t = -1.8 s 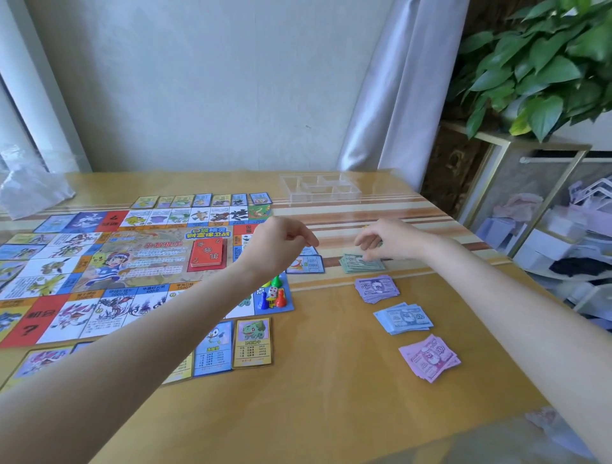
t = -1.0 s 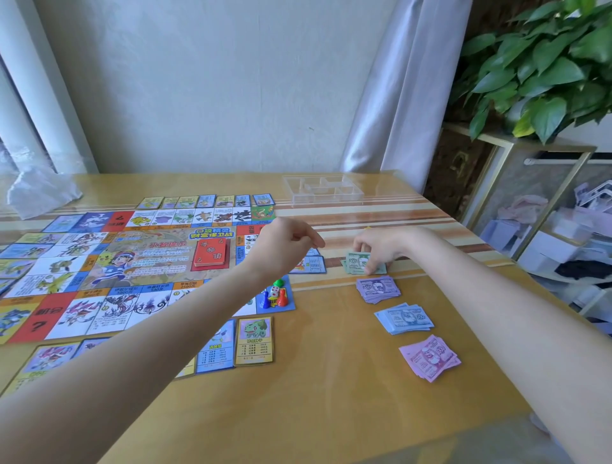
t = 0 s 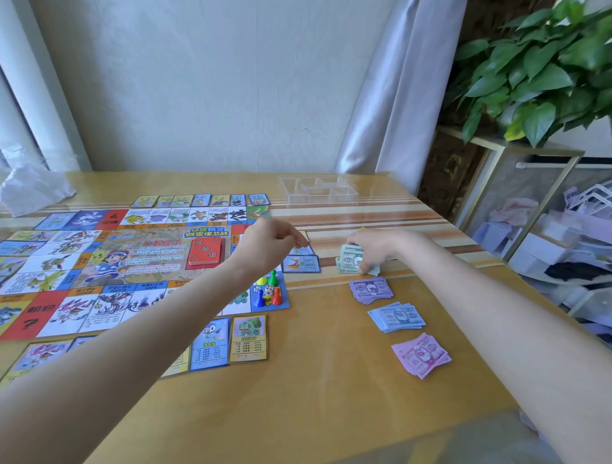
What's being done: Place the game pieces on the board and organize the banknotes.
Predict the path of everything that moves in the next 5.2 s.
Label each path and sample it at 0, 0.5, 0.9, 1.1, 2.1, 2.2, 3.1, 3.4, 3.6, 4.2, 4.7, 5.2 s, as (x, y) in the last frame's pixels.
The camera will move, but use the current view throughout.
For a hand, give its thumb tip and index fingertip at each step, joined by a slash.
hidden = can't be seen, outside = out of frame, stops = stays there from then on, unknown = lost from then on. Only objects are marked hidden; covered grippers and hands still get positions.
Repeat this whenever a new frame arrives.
stack of green banknotes: (355, 259) (311, 214) (216, 191) (174, 179) (116, 175) (122, 176) (242, 186) (238, 188) (234, 181) (229, 184) (237, 193) (234, 192)
green banknote: hidden hidden hidden hidden hidden hidden (314, 206) (330, 247) stops
left hand: (285, 237)/(306, 244) (312, 208)/(312, 210) (221, 192)/(232, 190) (174, 181)/(188, 174) (118, 167)/(122, 172) (126, 169)/(129, 172) (249, 181)/(251, 181) (242, 184)/(245, 186) (238, 177)/(241, 177) (233, 178)/(236, 178) (240, 186)/(243, 187) (239, 186)/(241, 187)
right hand: (360, 271)/(350, 254) (314, 224)/(297, 219) (229, 197)/(230, 183) (185, 179)/(186, 175) (176, 188)/(188, 181) (176, 169)/(187, 172) (320, 202)/(312, 203) (327, 243)/(320, 240) (319, 239)/(315, 231) (284, 245)/(280, 234) (288, 268)/(286, 258) (288, 268)/(278, 249)

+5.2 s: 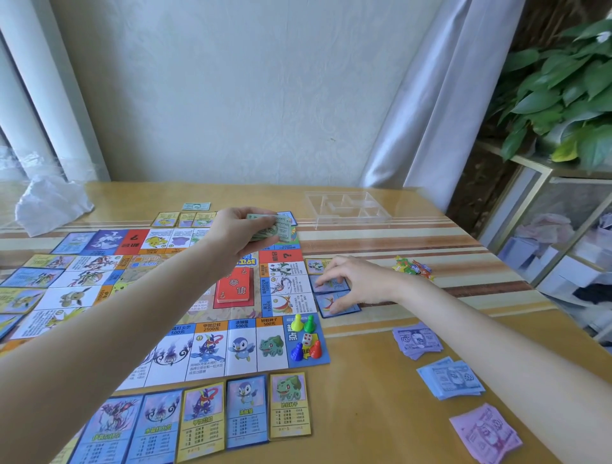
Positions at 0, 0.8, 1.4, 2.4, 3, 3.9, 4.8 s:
stack of green banknotes: (271, 227) (271, 253) (173, 365) outside outside outside outside
green banknote: hidden hidden (239, 333) outside stops
left hand: (275, 219)/(277, 220) (278, 238)/(281, 240) (199, 340)/(213, 333) outside outside outside (1, 236)/(10, 238)
right hand: (324, 310)/(310, 283) (277, 243)/(284, 238) (242, 348)/(245, 333) (33, 319)/(39, 315) outside outside/(3, 265) (15, 244)/(32, 239)

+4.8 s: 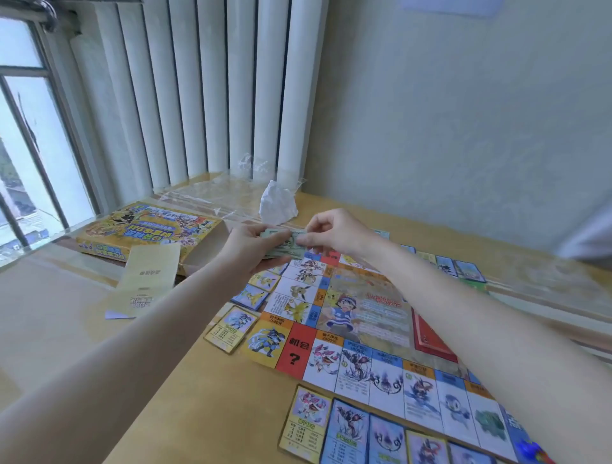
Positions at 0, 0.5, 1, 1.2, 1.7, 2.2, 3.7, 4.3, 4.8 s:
stack of green banknotes: (285, 242) (434, 284) outside outside outside outside outside stops
stack of purple banknotes: outside outside outside outside outside outside outside (591, 341) (541, 329)
purple banknote: hidden hidden hidden hidden hidden hidden hidden outside (571, 351)
left hand: (290, 233)/(291, 236) (436, 278)/(435, 274) outside outside outside outside outside (583, 327)/(594, 332) (540, 320)/(541, 319)
right hand: (295, 242)/(306, 241) (430, 292)/(432, 268) (585, 319)/(605, 299) outside outside outside outside outside (580, 356)/(596, 361)

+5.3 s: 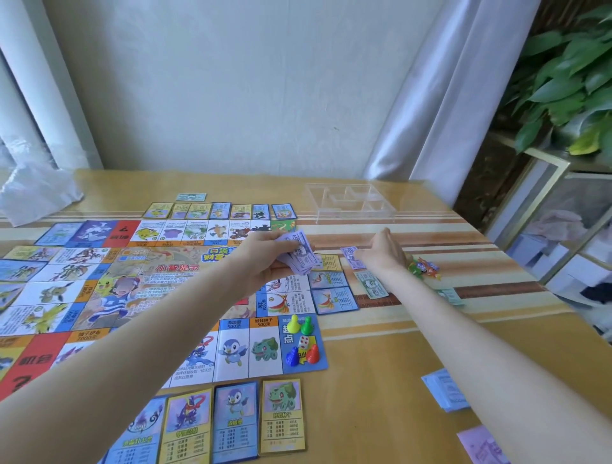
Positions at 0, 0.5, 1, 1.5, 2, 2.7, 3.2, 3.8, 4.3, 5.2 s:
stack of purple banknotes: (297, 252) (242, 210) (138, 204) (120, 200) outside outside outside outside (20, 406) (283, 318)
purple banknote: hidden hidden (220, 184) (222, 198) stops
purple banknote: hidden hidden hidden hidden (33, 175) outside outside outside stops
left hand: (299, 244)/(302, 243) (247, 202)/(254, 205) (147, 192)/(152, 195) (127, 188)/(129, 196) (7, 195)/(16, 188) outside outside (2, 356)/(16, 354) (64, 367)/(72, 368) (289, 300)/(301, 290)
right hand: (358, 249)/(370, 245) (246, 212)/(260, 206) (222, 182)/(221, 177) (162, 169)/(172, 174) (63, 190)/(70, 185) outside outside outside/(73, 454) outside (294, 318)/(309, 305)

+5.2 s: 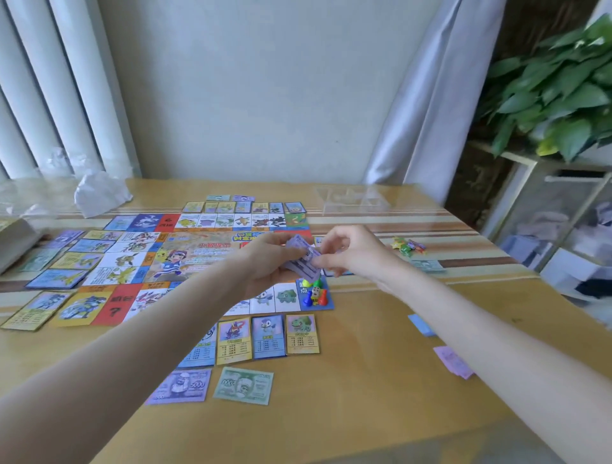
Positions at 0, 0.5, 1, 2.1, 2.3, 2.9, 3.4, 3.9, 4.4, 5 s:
stack of purple banknotes: (302, 257) (359, 254) (390, 250) hidden hidden hidden hidden hidden hidden hidden
stack of blue banknotes: (422, 324) (422, 324) (422, 324) (447, 323) (449, 322) (446, 320) (434, 286) (428, 293) (396, 285) (387, 271)
blue banknote: hidden hidden hidden hidden hidden hidden (431, 322) (431, 322) (428, 324) (419, 298)
left hand: (305, 251)/(313, 247) (352, 259)/(367, 254) (392, 258)/(392, 246) (438, 323)/(423, 298) (435, 328)/(423, 298) (437, 328)/(422, 293) (420, 295)/(421, 288) (424, 279)/(423, 276) (387, 274)/(383, 268) (377, 260)/(374, 257)
right hand: (309, 263)/(320, 253) (353, 272)/(355, 256) (398, 272)/(398, 257) (440, 330)/(423, 307) (439, 331)/(423, 304) (440, 331)/(421, 302) (424, 296)/(415, 293) (408, 302)/(397, 290) (432, 334)/(430, 320) (420, 313)/(422, 300)

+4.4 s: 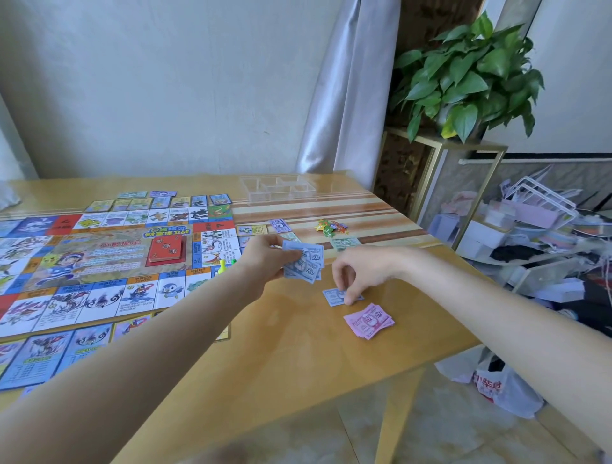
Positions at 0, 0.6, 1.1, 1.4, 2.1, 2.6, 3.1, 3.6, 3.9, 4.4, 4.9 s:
stack of blue banknotes: (303, 261) (291, 247) (235, 225) (231, 225) (143, 168) (99, 166) (91, 184) (32, 192) outside outside outside
blue banknote: (341, 296) (335, 274) (307, 257) (301, 261) (311, 264) (311, 264) hidden hidden hidden hidden hidden
blue banknote: hidden hidden hidden hidden hidden (166, 158) (192, 194) (184, 191) (179, 189) stops
left hand: (299, 252)/(296, 248) (287, 240)/(283, 237) (234, 218)/(226, 219) (231, 217)/(223, 218) (152, 168)/(150, 167) (105, 167)/(111, 162) (95, 185)/(100, 181) (41, 190)/(48, 192) outside outside outside
right hand: (344, 305)/(342, 292) (335, 287)/(335, 274) (302, 243)/(307, 257) (297, 245)/(308, 240) (167, 175)/(176, 166) (174, 163)/(178, 164) (196, 193)/(204, 188) (47, 187)/(57, 180) outside outside outside

